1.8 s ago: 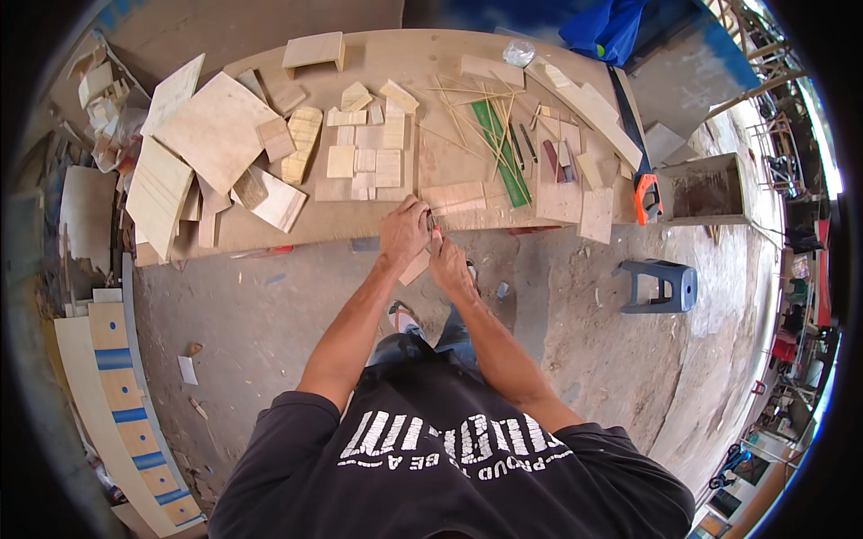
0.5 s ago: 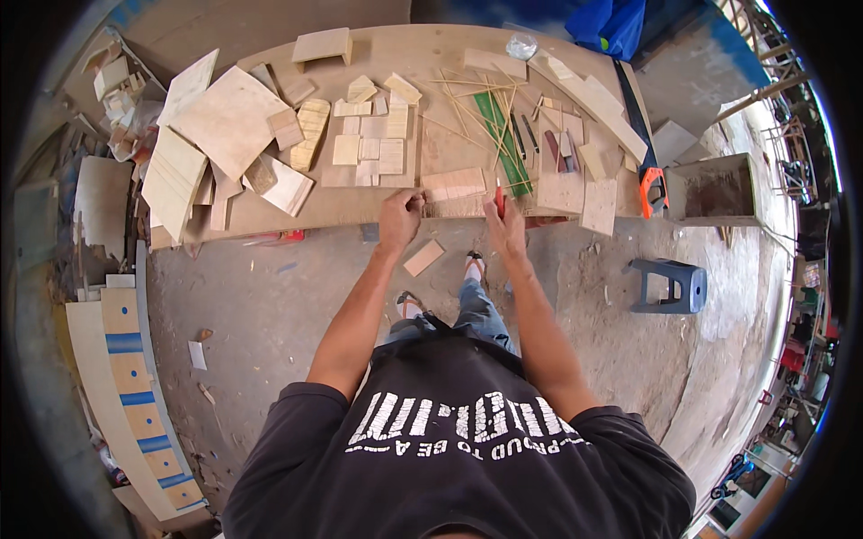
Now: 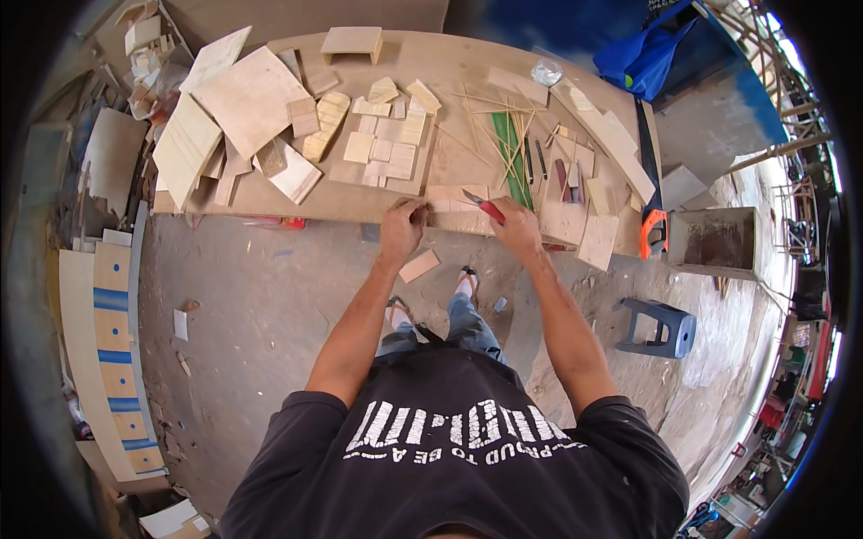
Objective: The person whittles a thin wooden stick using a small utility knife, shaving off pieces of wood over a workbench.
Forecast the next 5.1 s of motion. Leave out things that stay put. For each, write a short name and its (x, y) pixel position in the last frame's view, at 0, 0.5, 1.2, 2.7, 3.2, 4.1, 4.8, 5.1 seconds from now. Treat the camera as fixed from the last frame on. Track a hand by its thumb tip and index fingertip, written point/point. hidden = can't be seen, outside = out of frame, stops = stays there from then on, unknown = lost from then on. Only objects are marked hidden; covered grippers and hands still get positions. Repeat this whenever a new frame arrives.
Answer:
red utility knife: (487, 208) (461, 201) (459, 203) (481, 174) (447, 178) (449, 196) stops
right hand: (493, 217)/(492, 206) (469, 210)/(468, 201) (469, 210)/(466, 200) (480, 184)/(480, 183) (451, 190)/(451, 182) (455, 201)/(453, 195) stops

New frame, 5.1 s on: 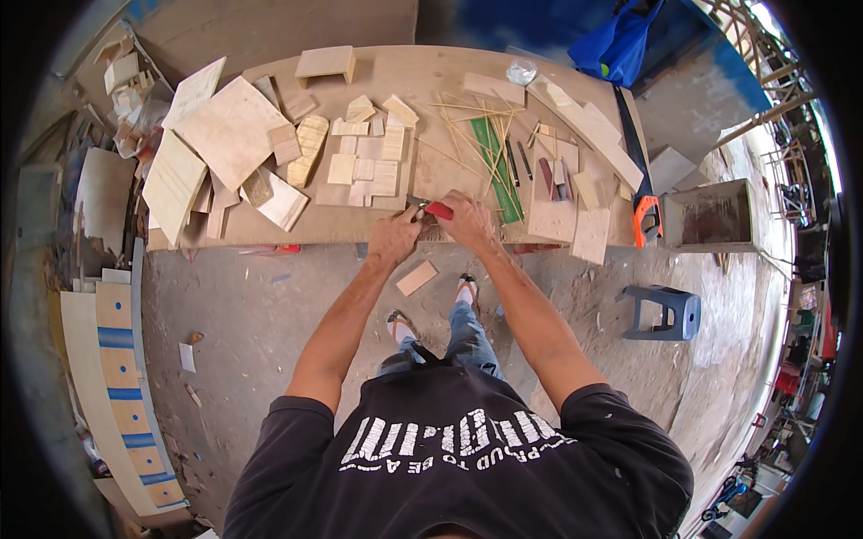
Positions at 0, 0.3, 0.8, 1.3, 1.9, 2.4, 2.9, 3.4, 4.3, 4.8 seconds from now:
red utility knife: (434, 208) (435, 209) (459, 215) (438, 238) stops
left hand: (412, 230)/(419, 224) (413, 230)/(423, 220) (425, 225)/(427, 218) (423, 227)/(426, 216) (422, 226)/(427, 211) (423, 226)/(423, 211) (427, 218)/(430, 214) (422, 222)/(423, 217) (427, 216)/(428, 211) (427, 218)/(430, 217)
right hand: (439, 214)/(439, 205) (442, 216)/(438, 204) (451, 221)/(452, 229) (439, 239)/(434, 255) (434, 238)/(431, 253) (437, 238)/(438, 252) stops

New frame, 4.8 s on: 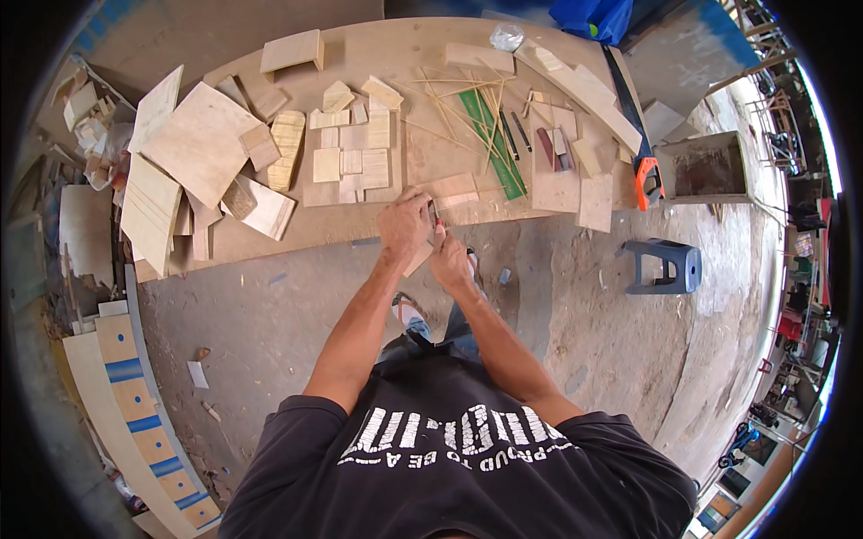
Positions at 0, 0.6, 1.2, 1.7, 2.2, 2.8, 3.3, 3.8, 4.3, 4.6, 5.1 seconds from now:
red utility knife: (438, 224) (439, 218) (441, 228) (440, 226) (437, 221) (513, 225) (485, 197) (466, 180) (449, 181) stops
left hand: (424, 203)/(427, 202) (424, 203)/(427, 199) (428, 209)/(429, 207) (427, 206)/(429, 204) (427, 205)/(427, 204) (424, 198)/(422, 192) (411, 205)/(411, 196) (413, 212)/(414, 203) (414, 214)/(413, 203) (411, 213)/(410, 202) (414, 220)/(410, 210)
right hand: (439, 226)/(438, 243) (439, 220)/(440, 238) (440, 232)/(443, 251) (439, 226)/(440, 250) (438, 218)/(437, 245) (510, 228)/(498, 250) (500, 197)/(495, 188) (471, 187)/(465, 177) (458, 187)/(451, 178) (460, 192)/(456, 183) (466, 191)/(462, 181)

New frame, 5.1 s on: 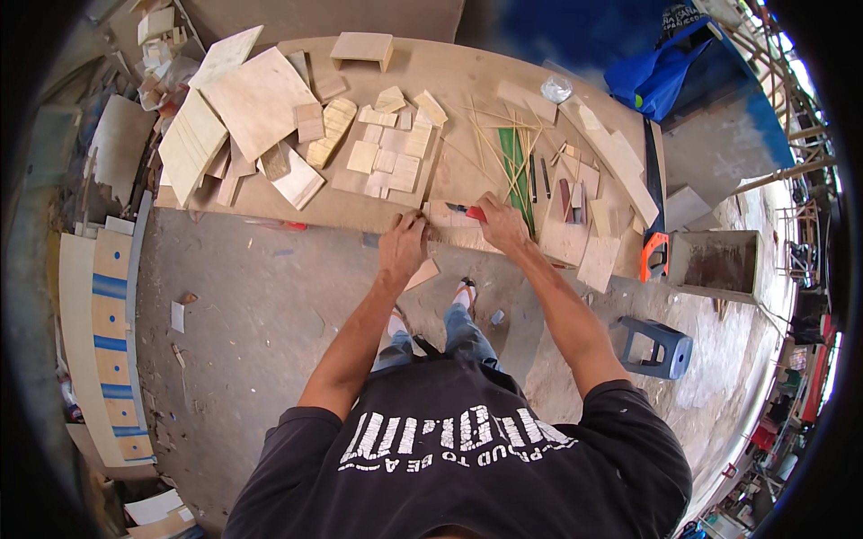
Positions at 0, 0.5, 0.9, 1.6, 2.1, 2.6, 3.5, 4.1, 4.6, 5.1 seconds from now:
red utility knife: (471, 212) (457, 203) (457, 205) (457, 206) (443, 206) (441, 211) (444, 209) (451, 210) (456, 229) (454, 235)
left hand: (426, 231)/(425, 220) (429, 219)/(425, 214) (429, 214)/(426, 212) (436, 216)/(434, 215) (436, 213)/(434, 215) (431, 217)/(430, 217) (429, 216)/(418, 220) (438, 213)/(426, 217) stops
right hand: (481, 219)/(479, 209) (470, 212)/(467, 202) (471, 213)/(470, 203) (469, 213)/(468, 205) (448, 213)/(449, 207) (446, 212)/(446, 210) (446, 213)/(449, 208) (451, 215)/(454, 207) (457, 230)/(450, 249) (457, 233)/(448, 256)

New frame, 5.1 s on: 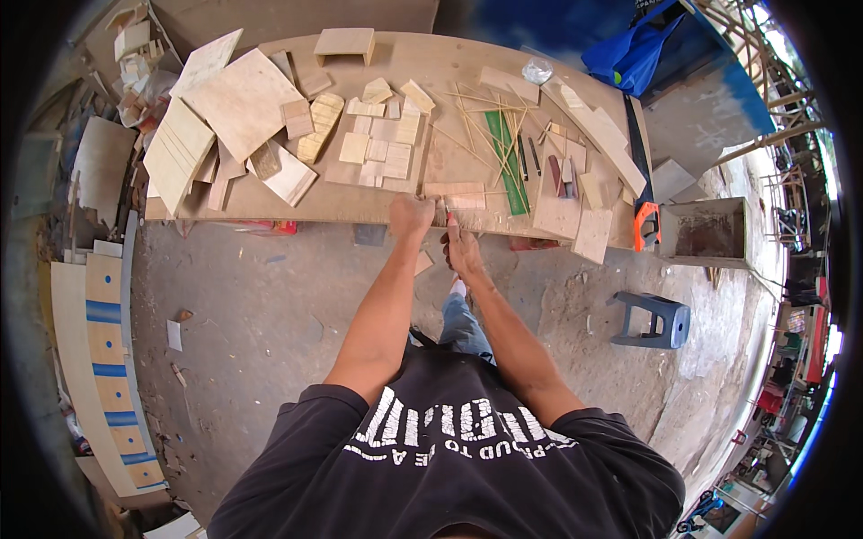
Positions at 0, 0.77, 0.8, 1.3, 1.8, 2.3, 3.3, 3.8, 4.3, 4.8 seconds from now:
red utility knife: (449, 220) (447, 222) (449, 221) (448, 216) (459, 188) (444, 193) (447, 213) stops
right hand: (452, 218)/(445, 242) (450, 223)/(445, 248) (451, 222)/(445, 247) (449, 218)/(448, 239) (455, 199)/(460, 188) (443, 201)/(445, 190) (447, 214)/(447, 238) stops

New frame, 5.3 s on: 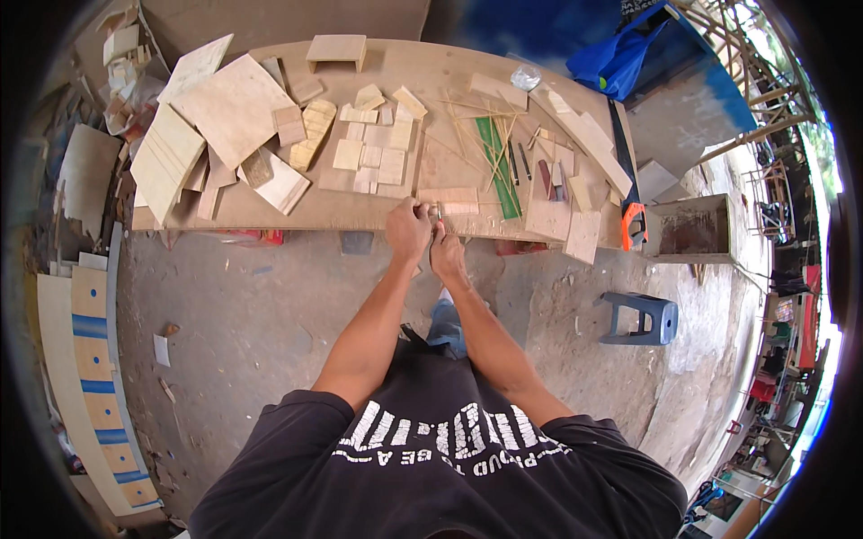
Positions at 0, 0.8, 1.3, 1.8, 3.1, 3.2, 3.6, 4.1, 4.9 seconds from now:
red utility knife: (440, 222) (438, 228) (440, 219) (438, 225) (491, 231) (486, 229) (485, 221) (493, 203) (457, 199)
right hand: (439, 220)/(434, 240) (437, 226)/(436, 249) (439, 218)/(436, 241) (438, 228)/(434, 253) (492, 240)/(496, 230) (492, 240)/(495, 228) (491, 232)/(490, 219) (489, 211)/(491, 203) (468, 214)/(469, 205)

